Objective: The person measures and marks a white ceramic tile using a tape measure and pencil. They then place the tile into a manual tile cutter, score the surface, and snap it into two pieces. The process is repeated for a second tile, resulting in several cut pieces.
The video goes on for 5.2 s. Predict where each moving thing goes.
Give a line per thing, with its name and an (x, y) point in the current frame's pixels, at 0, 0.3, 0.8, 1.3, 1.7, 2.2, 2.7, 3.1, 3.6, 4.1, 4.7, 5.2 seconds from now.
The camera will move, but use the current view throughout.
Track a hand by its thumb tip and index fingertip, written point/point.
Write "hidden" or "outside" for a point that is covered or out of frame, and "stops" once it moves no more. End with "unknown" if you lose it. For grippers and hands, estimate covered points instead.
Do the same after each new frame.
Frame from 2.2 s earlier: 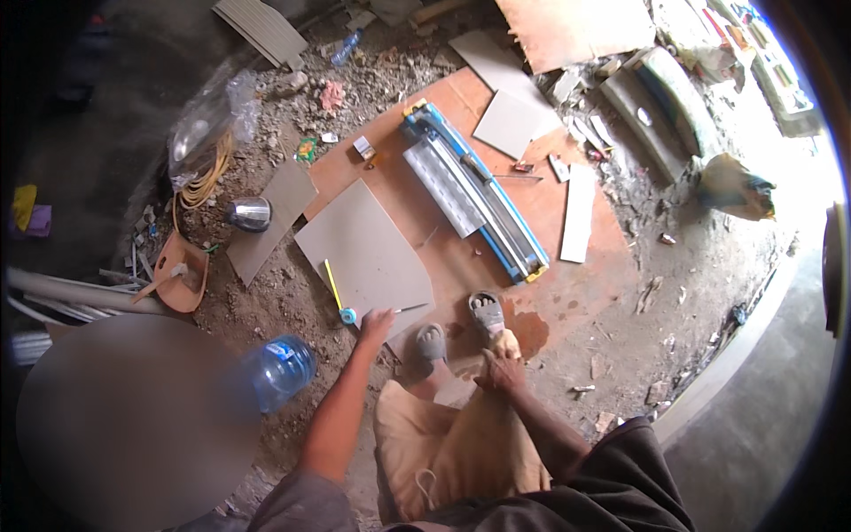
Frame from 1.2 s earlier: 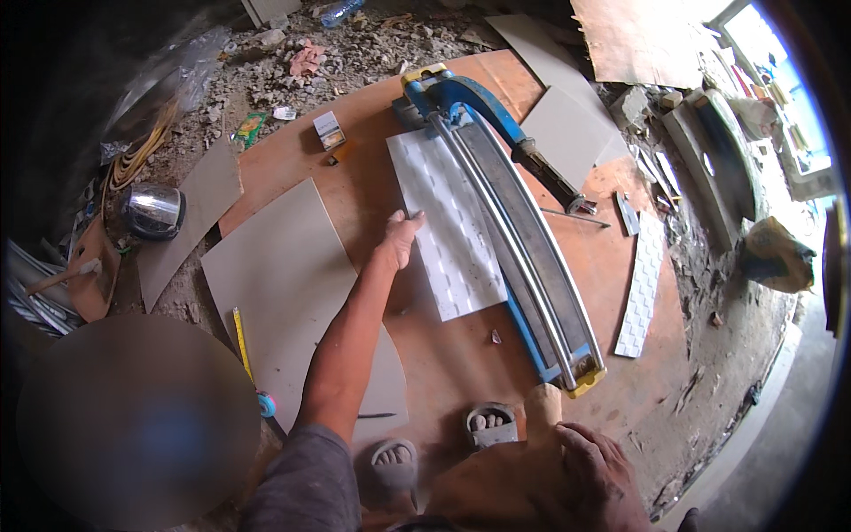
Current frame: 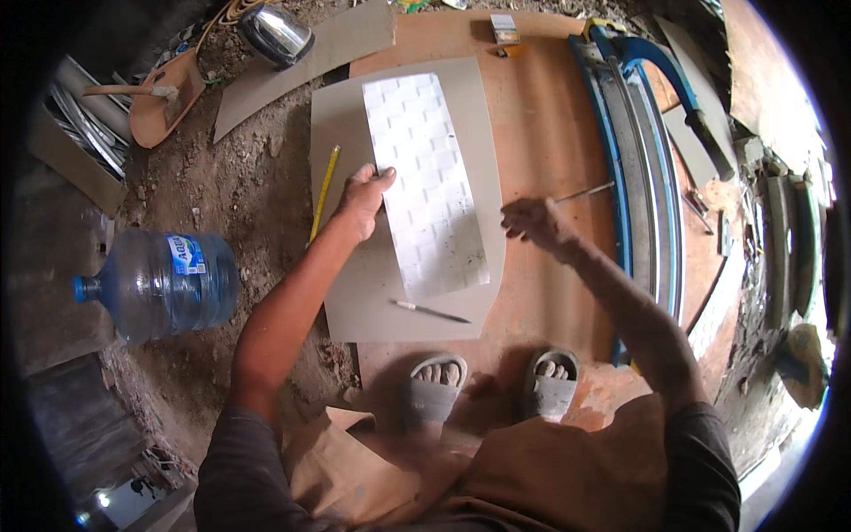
tape measure with yellow blade: (315, 229) (315, 229) (315, 229) (315, 229) (315, 229) (308, 260) (317, 268) (371, 308) (367, 295) stops
black marker pen with white end: (431, 311) (431, 311) (419, 308) (444, 316) (496, 345) (504, 315) (522, 238) (531, 238) (545, 258) (499, 269) stops
left hand: (395, 169)/(396, 171) (403, 165)/(398, 168) (403, 166)/(395, 180) (408, 167)/(396, 181) (404, 171)/(393, 183) (336, 245)/(300, 217) (337, 264)/(330, 244) (388, 302)/(393, 291) (381, 292)/(387, 284) (381, 286)/(386, 285) stops
right hand: (510, 218)/(506, 214) (503, 236)/(493, 216) (440, 319)/(437, 306) (460, 324)/(452, 318) (512, 359)/(503, 344) (519, 330)/(515, 319) (527, 275)/(526, 268) (519, 260)/(521, 261) (526, 263)/(517, 272) (487, 272)/(479, 264) stops

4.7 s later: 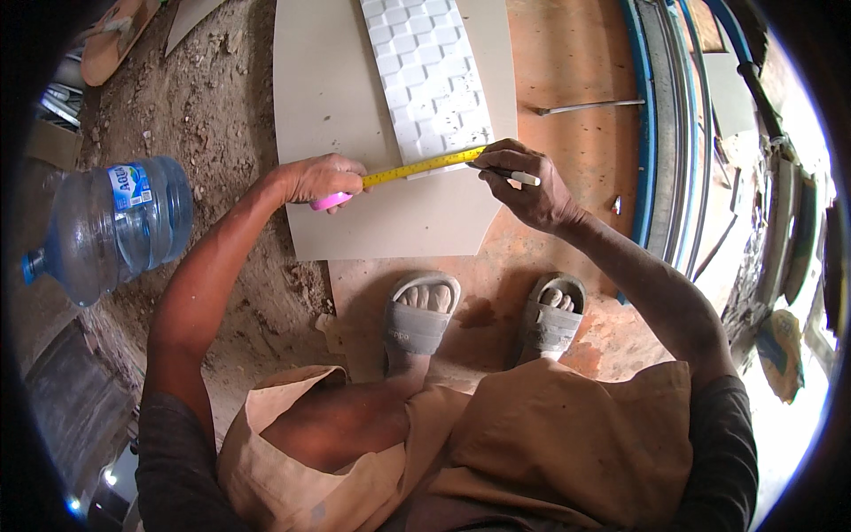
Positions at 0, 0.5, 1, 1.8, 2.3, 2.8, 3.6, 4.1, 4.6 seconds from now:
black marker pen with white end: (507, 173) (505, 174) (528, 153) (531, 150) (512, 173) (506, 176) (504, 182) (501, 187) (523, 161)
left hand: (356, 189)/(362, 193) (357, 189)/(362, 193) (368, 184)/(362, 195) (371, 179)/(359, 189) stops
right hand: (493, 176)/(483, 166) (490, 177)/(479, 166) (505, 159)/(496, 153) (509, 155)/(502, 152) (498, 176)/(488, 171) (489, 178)/(480, 170) (492, 181)/(479, 169) (490, 186)/(480, 175) (502, 165)/(495, 158)

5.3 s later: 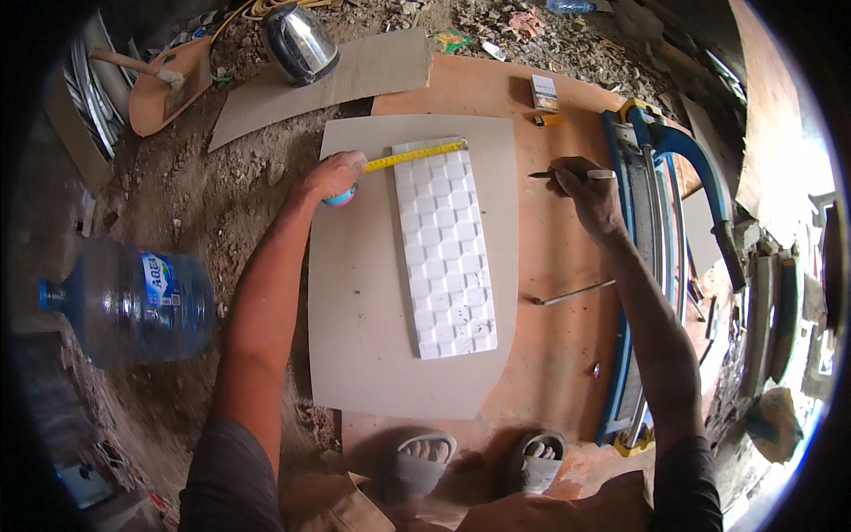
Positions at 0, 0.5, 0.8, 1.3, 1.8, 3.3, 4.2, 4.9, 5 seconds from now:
tape measure with yellow blade: (340, 193) (343, 188) (344, 190) (345, 190) (344, 190) (343, 186) (334, 405) (330, 384) (329, 384)
black marker pen with white end: (573, 174) (521, 124) (489, 121) (477, 122) (471, 121) (544, 131) (502, 379) stops
left hand: (363, 162)/(359, 165) (360, 160)/(359, 155) (357, 160)/(360, 156) (362, 157)/(354, 162) (360, 156)/(356, 163) (365, 159)/(363, 157) (376, 384)/(359, 384) (368, 363)/(350, 365) (368, 362)/(350, 365)
right hand: (559, 168)/(553, 170) (497, 128)/(494, 124) (466, 121)/(465, 122) (452, 132)/(451, 129) (449, 135)/(448, 133) (518, 118)/(520, 117) (485, 394)/(479, 383) (488, 395)/(482, 394) (487, 396)/(481, 393)

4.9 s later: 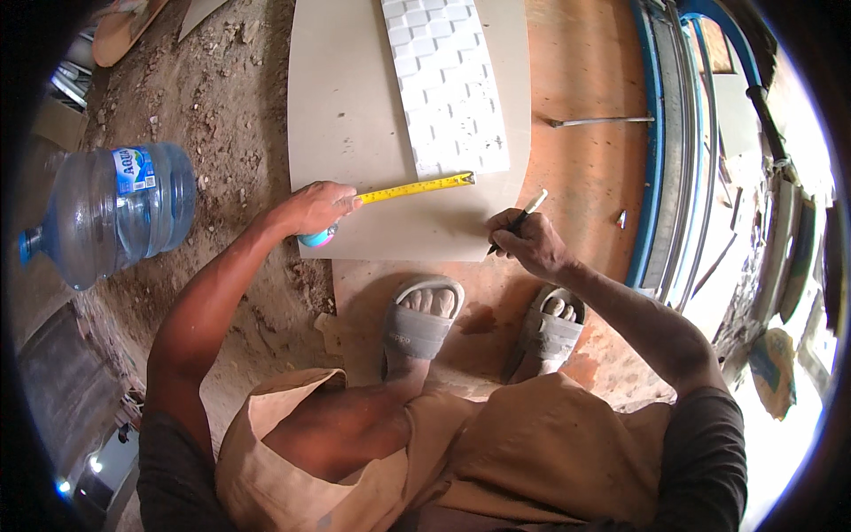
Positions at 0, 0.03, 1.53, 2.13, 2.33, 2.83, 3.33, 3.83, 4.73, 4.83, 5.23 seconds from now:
tape measure with yellow blade: (318, 233) (317, 233) (303, 238) stops
black marker pen with white end: (517, 221) (518, 220) (522, 221) (523, 220) (524, 217) (527, 211) (522, 205) (505, 201) (503, 202) (502, 202) (496, 202)
right hand: (500, 233)/(493, 234) (499, 234)/(492, 234) (499, 234)/(494, 229) (500, 233)/(493, 228) (501, 230)/(494, 225) (502, 222)/(495, 216) (500, 203)/(490, 191) (491, 197)/(479, 183) (491, 201)/(477, 184) stops

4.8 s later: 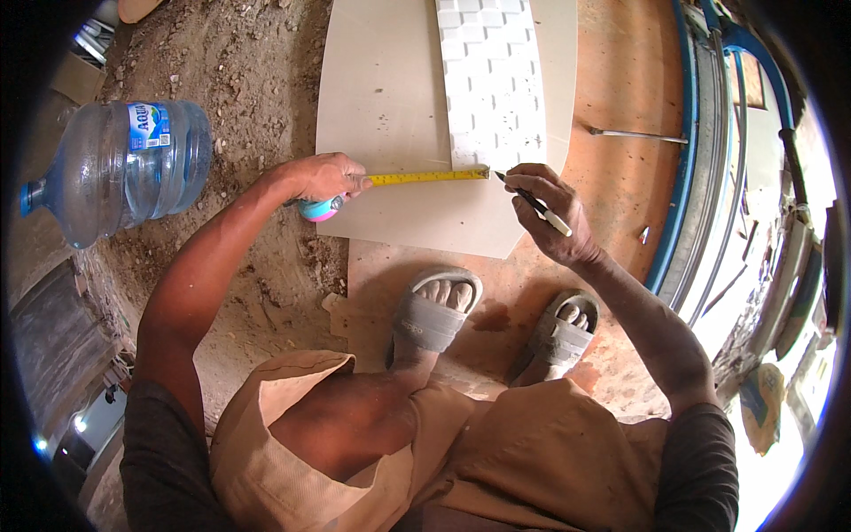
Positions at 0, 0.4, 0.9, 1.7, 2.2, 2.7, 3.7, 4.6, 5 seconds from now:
tape measure with yellow blade: (319, 206) (320, 206) (319, 206) (314, 47) (313, 4) stops
black marker pen with white end: (535, 202) (529, 201) (525, 200) (612, 36) outside outside outside outside outside
left hand: (372, 184)/(349, 195) (371, 184)/(347, 195) (371, 184)/(347, 196) (356, 20)/(347, 32) outside stops
right hand: (523, 199)/(511, 181) (519, 199)/(507, 179) (517, 196)/(505, 177) (593, 38)/(583, 31) outside outside outside outside outside

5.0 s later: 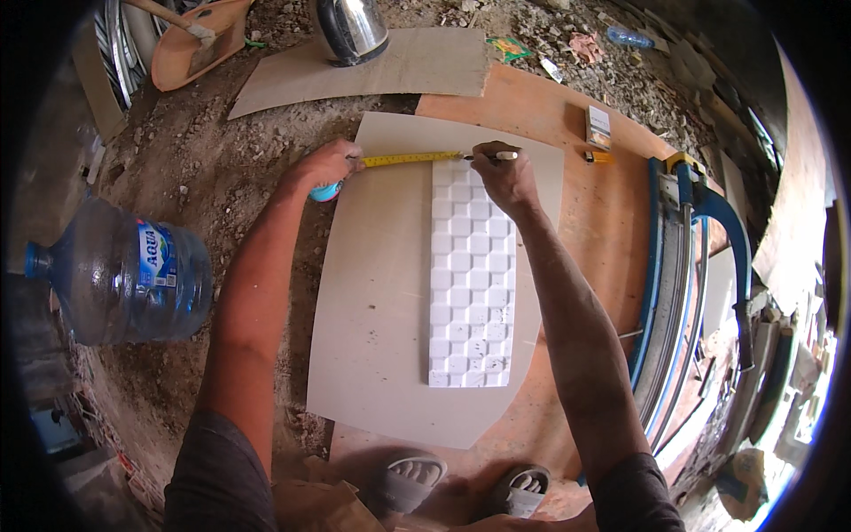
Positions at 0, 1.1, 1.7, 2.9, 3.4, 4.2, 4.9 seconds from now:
white textured ceramic tile: (473, 271) (473, 271) (469, 269) (582, 258) (629, 298) (648, 297) (649, 299)
tape measure with yellow blade: (324, 189) (358, 287) (346, 291) stops
black marker pen with white end: (491, 157) (408, 301) (386, 304) stops
blue tile cutter lever handle: (739, 249) (739, 249) (739, 249) (701, 407) (635, 488) (652, 448) (652, 448)
left hand: (361, 165)/(357, 165) (361, 228)/(347, 228) (462, 264)/(446, 266) (561, 230)/(554, 229) (618, 285)/(604, 283) (628, 281)/(618, 291) (628, 279)/(618, 294)
right hand: (479, 157)/(477, 155) (396, 320)/(409, 294) (493, 294)/(509, 279) (661, 486)/(675, 477) outside (645, 399)/(654, 380) (647, 391)/(653, 380)

